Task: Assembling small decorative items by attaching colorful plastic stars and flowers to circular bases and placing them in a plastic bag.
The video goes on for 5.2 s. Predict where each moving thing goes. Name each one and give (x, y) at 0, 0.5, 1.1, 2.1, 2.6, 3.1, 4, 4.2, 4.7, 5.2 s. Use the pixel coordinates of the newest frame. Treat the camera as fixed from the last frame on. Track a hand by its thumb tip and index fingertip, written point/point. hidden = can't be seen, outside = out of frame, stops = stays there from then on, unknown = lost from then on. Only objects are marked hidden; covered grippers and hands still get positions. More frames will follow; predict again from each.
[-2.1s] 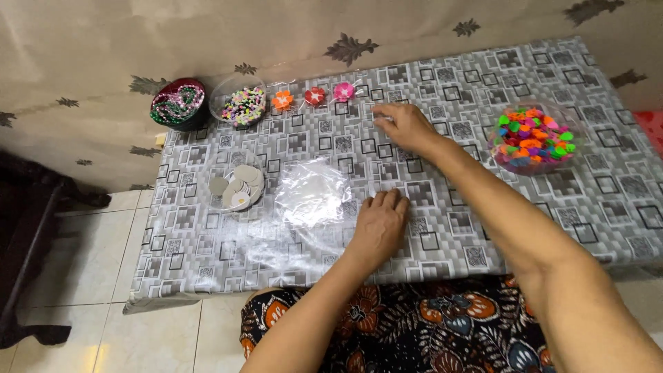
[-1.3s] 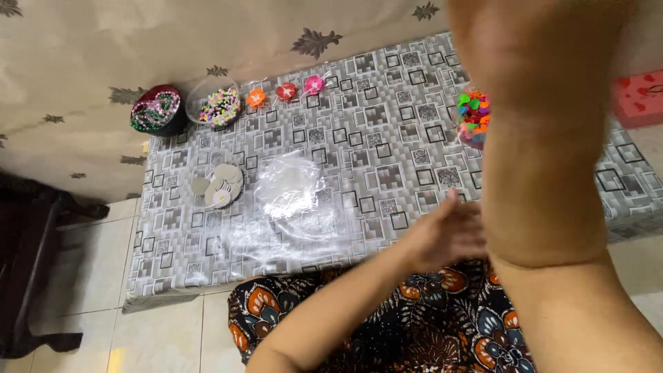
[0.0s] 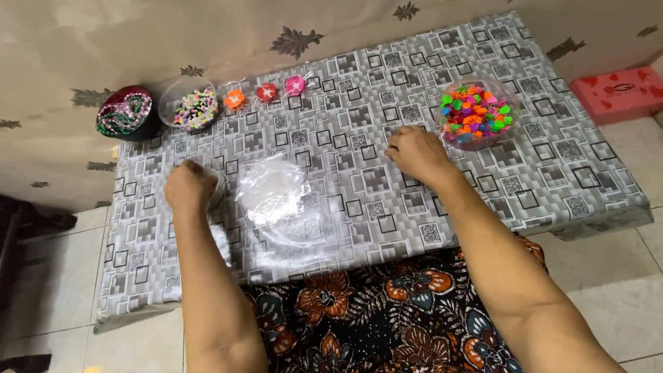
white round cardboard base: hidden (263, 141) (345, 150) (343, 148) (349, 159) (349, 160) (350, 162) (351, 164) (354, 168) (356, 169)
green plastic petal clip: hidden hidden hidden (388, 138) (367, 142) (363, 139) (359, 142) (359, 146) (357, 155) (360, 159)
left hand: (212, 181)/(200, 171) (260, 138)/(259, 136) (344, 157)/(333, 142) (339, 151)/(339, 141) (345, 158)/(346, 146) (345, 158)/(344, 151) (349, 161)/(349, 150) (349, 163)/(343, 145) (352, 166)/(344, 142) (355, 169)/(346, 146)
right hand: (389, 151)/(392, 150) (389, 150)/(392, 149) (439, 100)/(439, 99) (379, 126)/(381, 126) (366, 132)/(366, 132) (364, 139)/(364, 130) (361, 145)/(359, 126) (359, 150)/(356, 131) (359, 156)/(354, 146) (363, 144)/(358, 136)

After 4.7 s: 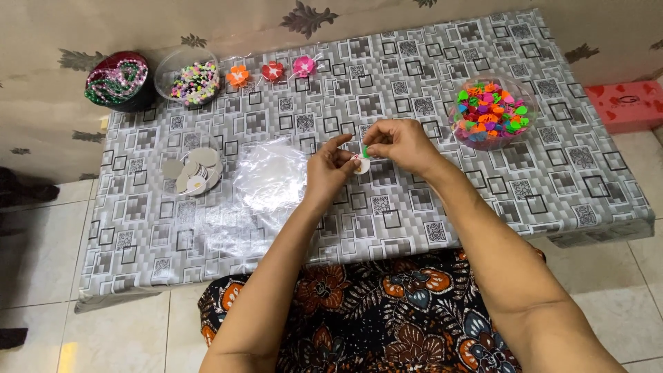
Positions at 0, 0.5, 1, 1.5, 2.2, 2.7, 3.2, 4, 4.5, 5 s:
white round cardboard base: (359, 165) (362, 165) (350, 149) (351, 151) (345, 150) (351, 152) (351, 153) (349, 149) stops
green plastic petal clip: (365, 151) (367, 156) (346, 138) (347, 140) (342, 139) (351, 144) (352, 144) (345, 138) stops
lime green plastic petal clip: hidden hidden hidden hidden (379, 129) (360, 146) (358, 148) (355, 140) stops
left hand: (359, 162)/(351, 136) (361, 166)/(354, 140) (349, 152)/(344, 134) (349, 152)/(343, 135) (345, 148)/(340, 131) (349, 153)/(342, 131) (351, 154)/(344, 133) (350, 148)/(343, 131) stops
right hand: (367, 152)/(363, 142) (373, 140)/(369, 132) (517, 76)/(518, 69) (461, 93)/(463, 93) (384, 131)/(378, 116) (363, 147)/(363, 132) (361, 148)/(361, 135) (405, 102)/(404, 102) (535, 84)/(531, 81) (519, 105)/(516, 105)

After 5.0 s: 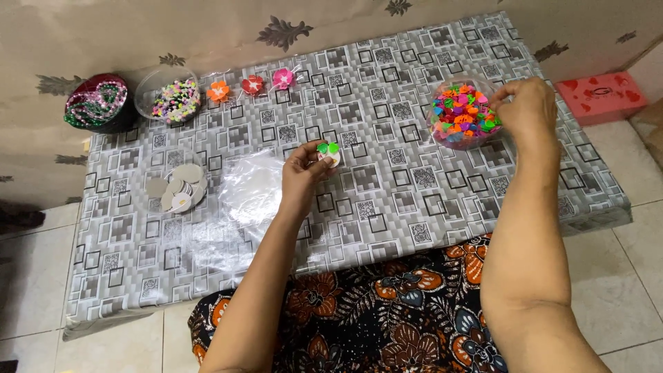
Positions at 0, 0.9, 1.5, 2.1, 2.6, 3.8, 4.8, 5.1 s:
green plastic petal clip: hidden (496, 107) (395, 108) (343, 148) (343, 150) hidden hidden hidden
right hand: (494, 106)/(490, 105) (477, 112)/(485, 112) (397, 107)/(401, 100) (347, 148)/(341, 139) (343, 148)/(345, 134) (474, 99)/(461, 80) (470, 94)/(459, 96) (467, 89)/(462, 88)

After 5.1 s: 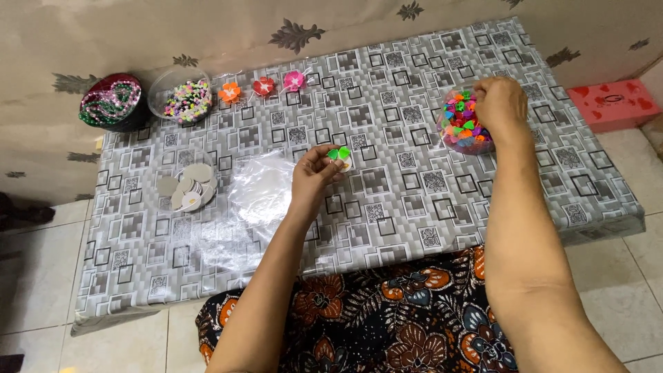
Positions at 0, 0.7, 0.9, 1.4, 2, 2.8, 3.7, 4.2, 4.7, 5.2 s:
lime green plastic petal clip: (344, 153) (345, 155) (345, 155) (344, 154) (344, 155) (342, 149) (335, 146) stops
lime green plastic petal clip: hidden hidden (458, 90) (456, 96) (454, 103) (436, 83) (348, 146) (342, 151) (340, 147) (341, 146)
left hand: (342, 161)/(338, 147) (343, 161)/(339, 148) (342, 162)/(338, 148) (343, 161)/(338, 148) (342, 162)/(338, 148) (339, 159)/(334, 145) (334, 154)/(327, 143) stops
right hand: (479, 95)/(473, 94) (454, 99)/(461, 98) (459, 100)/(461, 93) (466, 99)/(462, 98) (462, 103)/(453, 99) (440, 83)/(442, 78) (350, 145)/(348, 138) (346, 150)/(344, 139) (343, 149)/(340, 147) (343, 147)/(340, 148)

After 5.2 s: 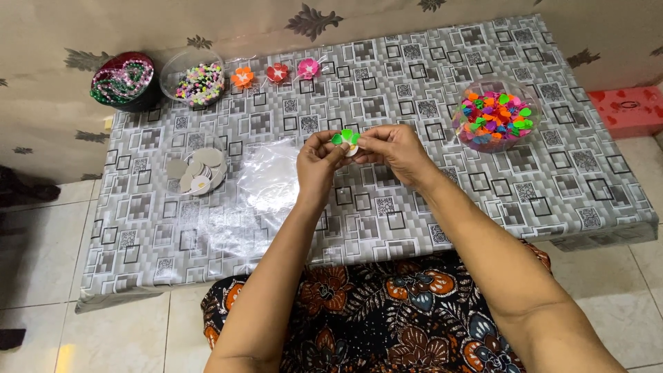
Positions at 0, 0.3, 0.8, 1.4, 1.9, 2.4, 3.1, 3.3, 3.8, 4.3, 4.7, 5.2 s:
white round cardboard base: (347, 146) (348, 146) (347, 144) (360, 155) (354, 152) stops
green plastic petal clip: (337, 139) (337, 140) (336, 139) (348, 159) hidden hidden hidden hidden hidden hidden hidden hidden
lime green plastic petal clip: (347, 134) (347, 135) (344, 133) (351, 149) (344, 147) stops
lime green plastic petal clip: hidden hidden hidden hidden hidden hidden (509, 66) (433, 92) (367, 135) (363, 142) stops
left hand: (346, 144)/(338, 133) (346, 144)/(339, 134) (345, 142)/(335, 131) (348, 144)/(354, 137) (358, 149)/(353, 137) (350, 153)/(351, 141) (353, 155)/(352, 138) (353, 155)/(350, 138) (353, 151)/(350, 137) stops
right hand: (357, 139)/(355, 140) (366, 129)/(357, 135) (358, 142)/(356, 142) (365, 148)/(365, 147) (408, 116)/(406, 112) (514, 96)/(507, 92) (508, 68)/(515, 64) (434, 98)/(437, 90) (366, 142)/(372, 127) (364, 141)/(365, 126) (362, 147)/(362, 132) (367, 135)/(364, 132)

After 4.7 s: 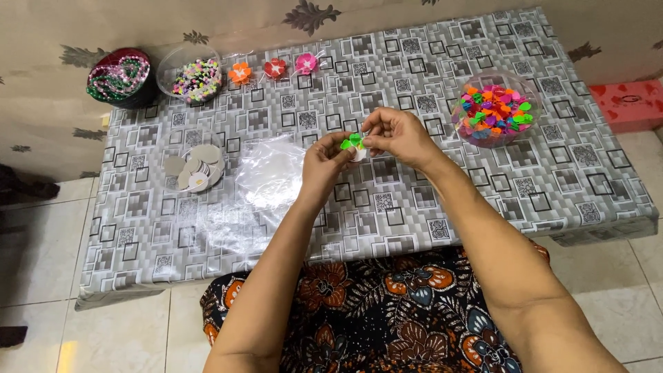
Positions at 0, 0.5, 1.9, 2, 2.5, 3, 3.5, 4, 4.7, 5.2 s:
lime green plastic petal clip: (346, 144) (342, 143) (344, 149) (346, 152) (345, 154) (345, 156) (347, 158) (347, 158) (346, 154) hidden
lime green plastic petal clip: (354, 138) (351, 136) (346, 137) (348, 141) (338, 144) hidden hidden hidden (345, 144) (342, 140)
lime green plastic petal clip: (360, 144) (361, 139) (358, 135) (357, 138) (344, 136) (348, 139) (350, 140) (350, 139) (351, 136) (350, 133)
left hand: (355, 148)/(352, 134) (352, 145)/(349, 130) (330, 131)/(345, 135) (344, 136)/(349, 132) (352, 143)/(345, 128) (345, 139)/(348, 133) (345, 141)/(350, 134) (345, 142)/(350, 134) (326, 134)/(349, 129) (355, 147)/(348, 125)
right hand: (362, 144)/(363, 128) (368, 131)/(364, 129) (364, 142)/(365, 143) (364, 145)/(365, 146) (437, 96)/(434, 92) (496, 91)/(493, 85) (479, 99)/(476, 97) (484, 100)/(477, 99) (480, 101)/(478, 102) (417, 95)/(424, 80)

